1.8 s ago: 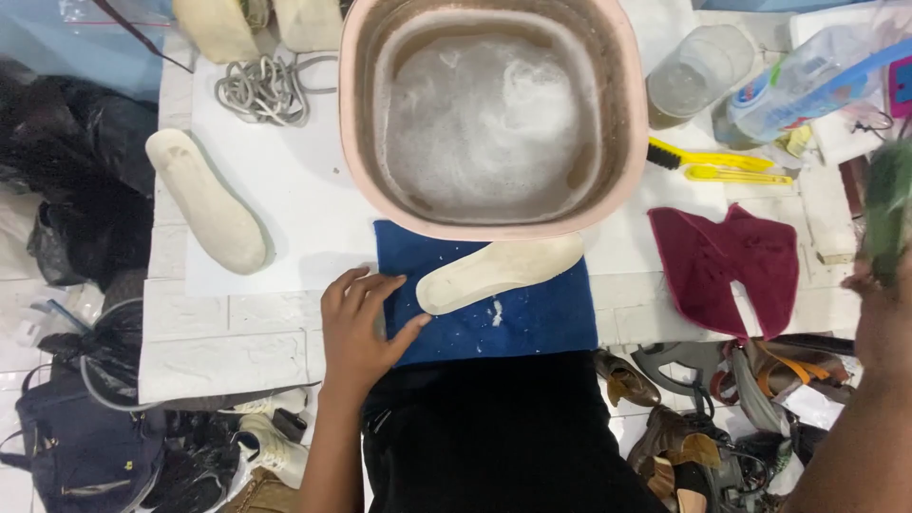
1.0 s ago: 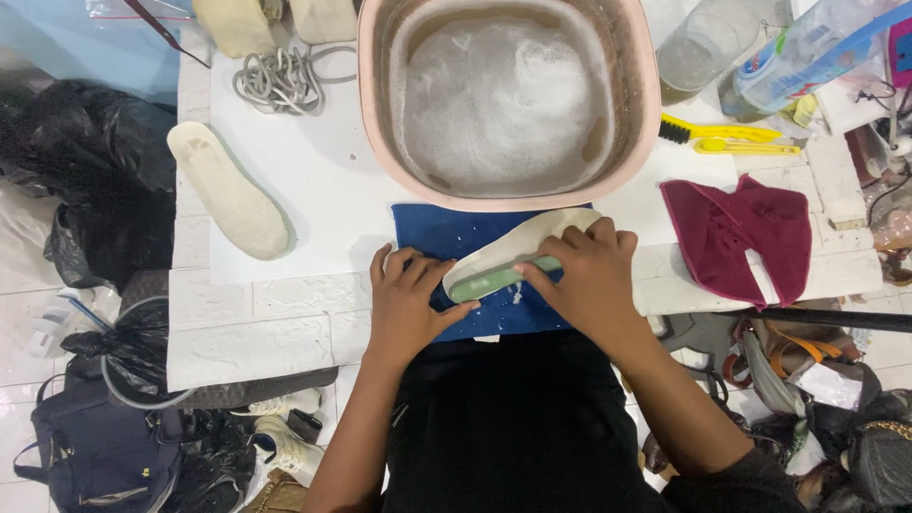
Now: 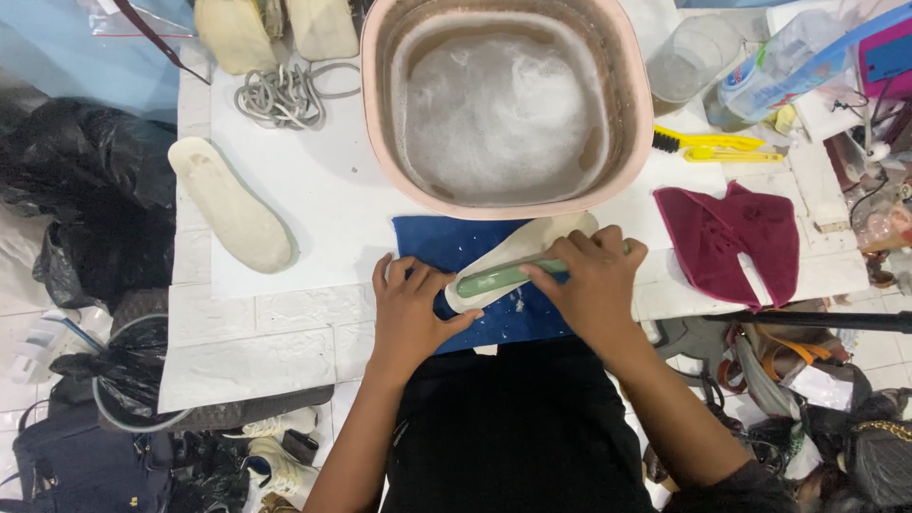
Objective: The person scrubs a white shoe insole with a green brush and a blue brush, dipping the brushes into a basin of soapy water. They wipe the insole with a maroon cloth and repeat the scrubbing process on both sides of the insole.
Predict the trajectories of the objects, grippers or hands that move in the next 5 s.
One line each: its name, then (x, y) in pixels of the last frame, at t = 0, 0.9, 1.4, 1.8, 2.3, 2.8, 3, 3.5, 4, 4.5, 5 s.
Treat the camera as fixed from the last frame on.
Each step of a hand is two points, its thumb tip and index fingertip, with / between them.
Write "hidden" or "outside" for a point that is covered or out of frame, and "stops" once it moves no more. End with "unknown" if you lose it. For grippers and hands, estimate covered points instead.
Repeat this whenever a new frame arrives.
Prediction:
green brush: (524, 271) (576, 248) (532, 282) (571, 248) (568, 250) (516, 286) (569, 249) (545, 257) (599, 233) (584, 260) (552, 287)
left hand: (477, 310)/(455, 277) (476, 312)/(452, 277) (479, 313)/(455, 287) (477, 315)/(453, 290) (478, 316)/(455, 290) (477, 314)/(452, 289) (475, 316)/(451, 286) (475, 317)/(451, 292) (478, 317)/(454, 289) (473, 328)/(448, 295) (471, 328)/(443, 300)
right hand: (529, 269)/(553, 264) (589, 242)/(610, 243) (536, 279)/(557, 277) (583, 246)/(602, 245) (577, 249)/(598, 254) (524, 283)/(546, 277) (584, 249)/(602, 250) (560, 254)/(580, 251) (618, 230)/(634, 231) (590, 257)/(616, 255) (555, 285)/(580, 278)

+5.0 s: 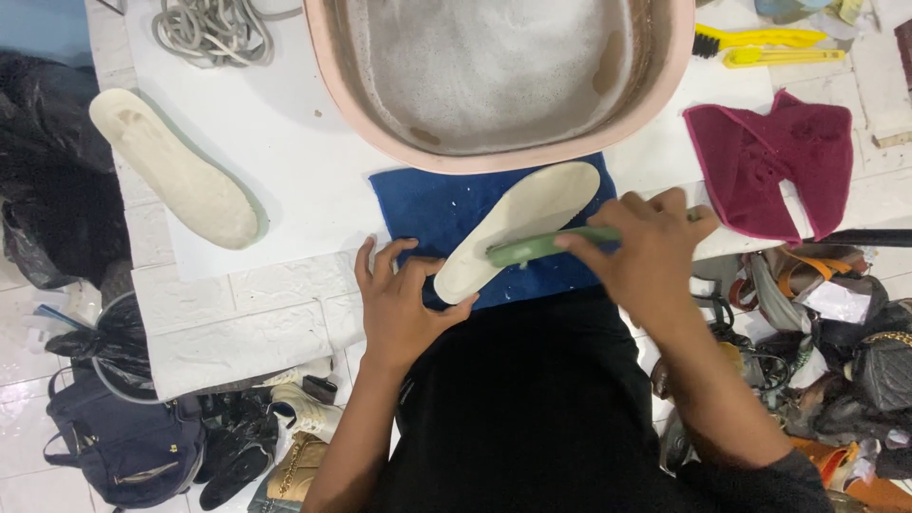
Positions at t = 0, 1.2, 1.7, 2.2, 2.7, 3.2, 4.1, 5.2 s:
green brush: (561, 241) (597, 209) (542, 250) (611, 192) (537, 226) (566, 228) (578, 221) (624, 30)
white shoe insole: (513, 225) (515, 228) (516, 227) (515, 228) (513, 228) (507, 231) (485, 237) (486, 236)
left hand: (472, 293)/(439, 266) (474, 287)/(435, 266) (473, 291)/(440, 264) (474, 291)/(440, 266) (474, 291)/(440, 266) (472, 295)/(437, 273) (458, 291)/(427, 246) (461, 283)/(424, 251)
right hand: (565, 238)/(595, 230) (600, 203)/(637, 198) (540, 253)/(569, 241) (610, 187)/(645, 184) (540, 226)/(570, 214) (568, 226)/(598, 216) (577, 223)/(607, 214) (624, 43)/(672, 26)

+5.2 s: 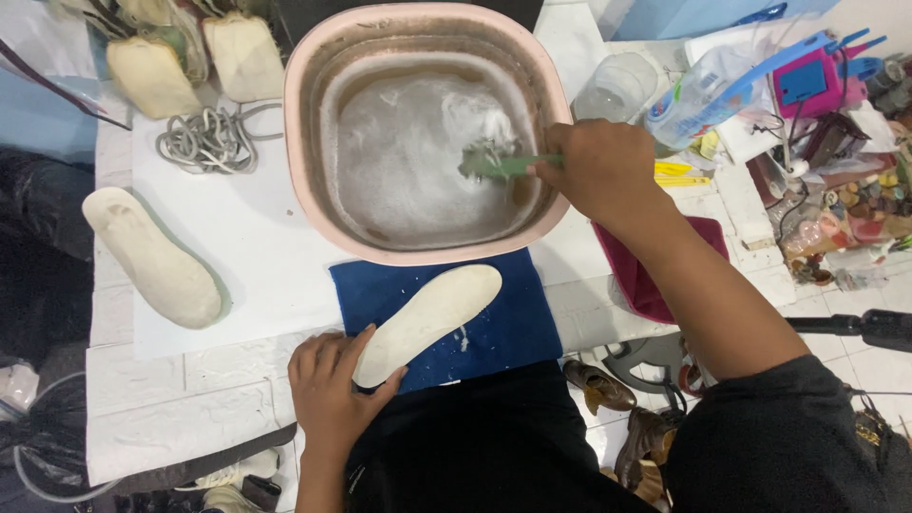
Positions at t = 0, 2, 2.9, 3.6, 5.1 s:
green brush: (524, 164) (736, 91) (705, 84) stops
blue brush with white bristles: (744, 83) (744, 83) (818, 20) (790, 58) (877, 58)
right hand: (533, 170)/(567, 160) (776, 36)/(800, 28) (839, 6)/outside (867, 64)/(861, 40) outside

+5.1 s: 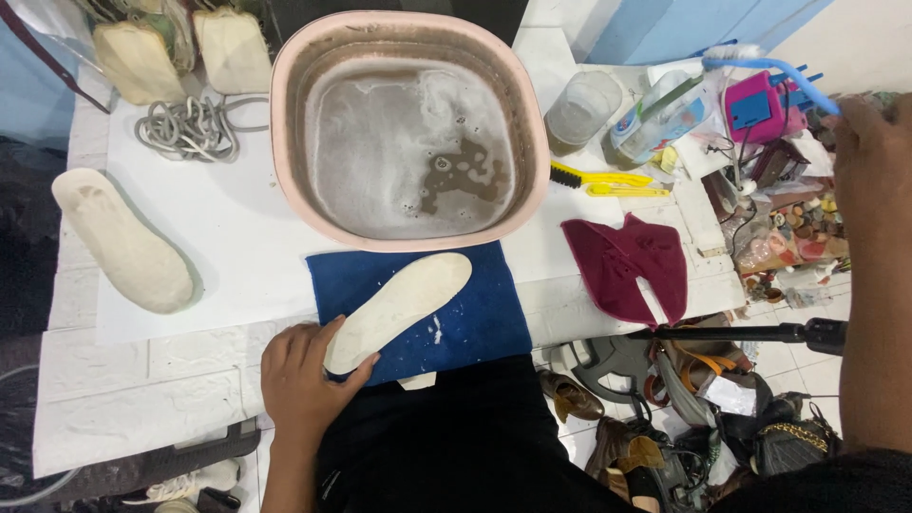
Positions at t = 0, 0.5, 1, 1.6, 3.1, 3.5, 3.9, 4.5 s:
blue brush with white bristles: (791, 73) (756, 130) (725, 180) (487, 280) (473, 306) (505, 275) (514, 274) (499, 282)
left hand: (375, 349)/(339, 321) (372, 349)/(339, 312) (374, 355)/(347, 314) (383, 360)/(357, 311) (389, 349)/(362, 309) stops

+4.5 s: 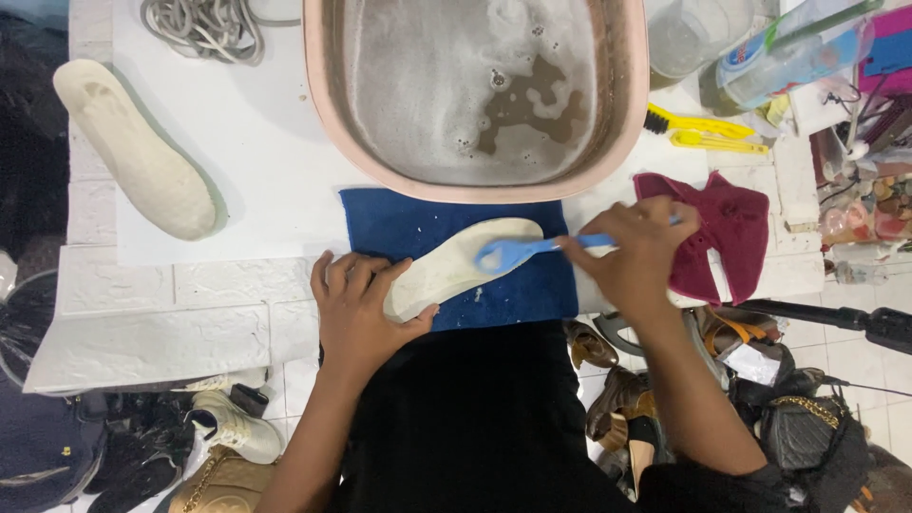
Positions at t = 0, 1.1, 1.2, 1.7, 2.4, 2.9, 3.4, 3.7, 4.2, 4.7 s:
blue brush with white bristles: (556, 244) (613, 208) (598, 219) (597, 220) (548, 227) (520, 232) (585, 211) (606, 220) (579, 296) (607, 279)
left hand: (432, 306)/(408, 262) (437, 302)/(405, 264) (436, 300)/(405, 263) (431, 307)/(407, 260) (430, 305)/(408, 263) (434, 306)/(410, 265) (436, 302)/(407, 266) (439, 302)/(408, 265) (471, 299)/(460, 273) (517, 312)/(502, 267)
right hand: (562, 237)/(587, 241) (626, 201)/(651, 210) (612, 210)/(639, 224) (614, 214)/(636, 220) (554, 218)/(585, 221) (534, 223)/(558, 230) (599, 202)/(626, 212) (625, 215)/(640, 224) (605, 286)/(598, 329) (638, 279)/(619, 315)

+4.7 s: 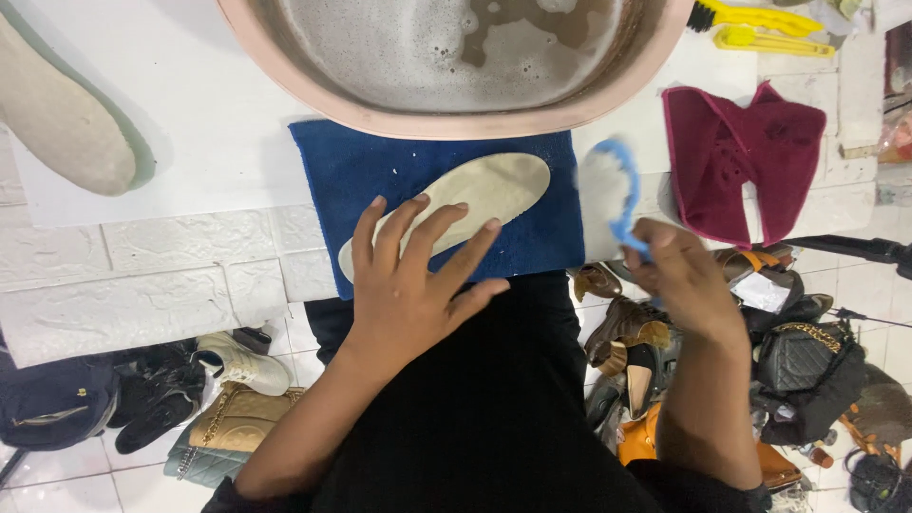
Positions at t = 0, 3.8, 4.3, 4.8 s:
white shoe insole: (447, 211) (454, 216) (447, 217) (435, 225)
left hand: (512, 280)/(494, 226) (417, 267)/(389, 212) (416, 275)/(382, 209) (411, 274)/(373, 228)

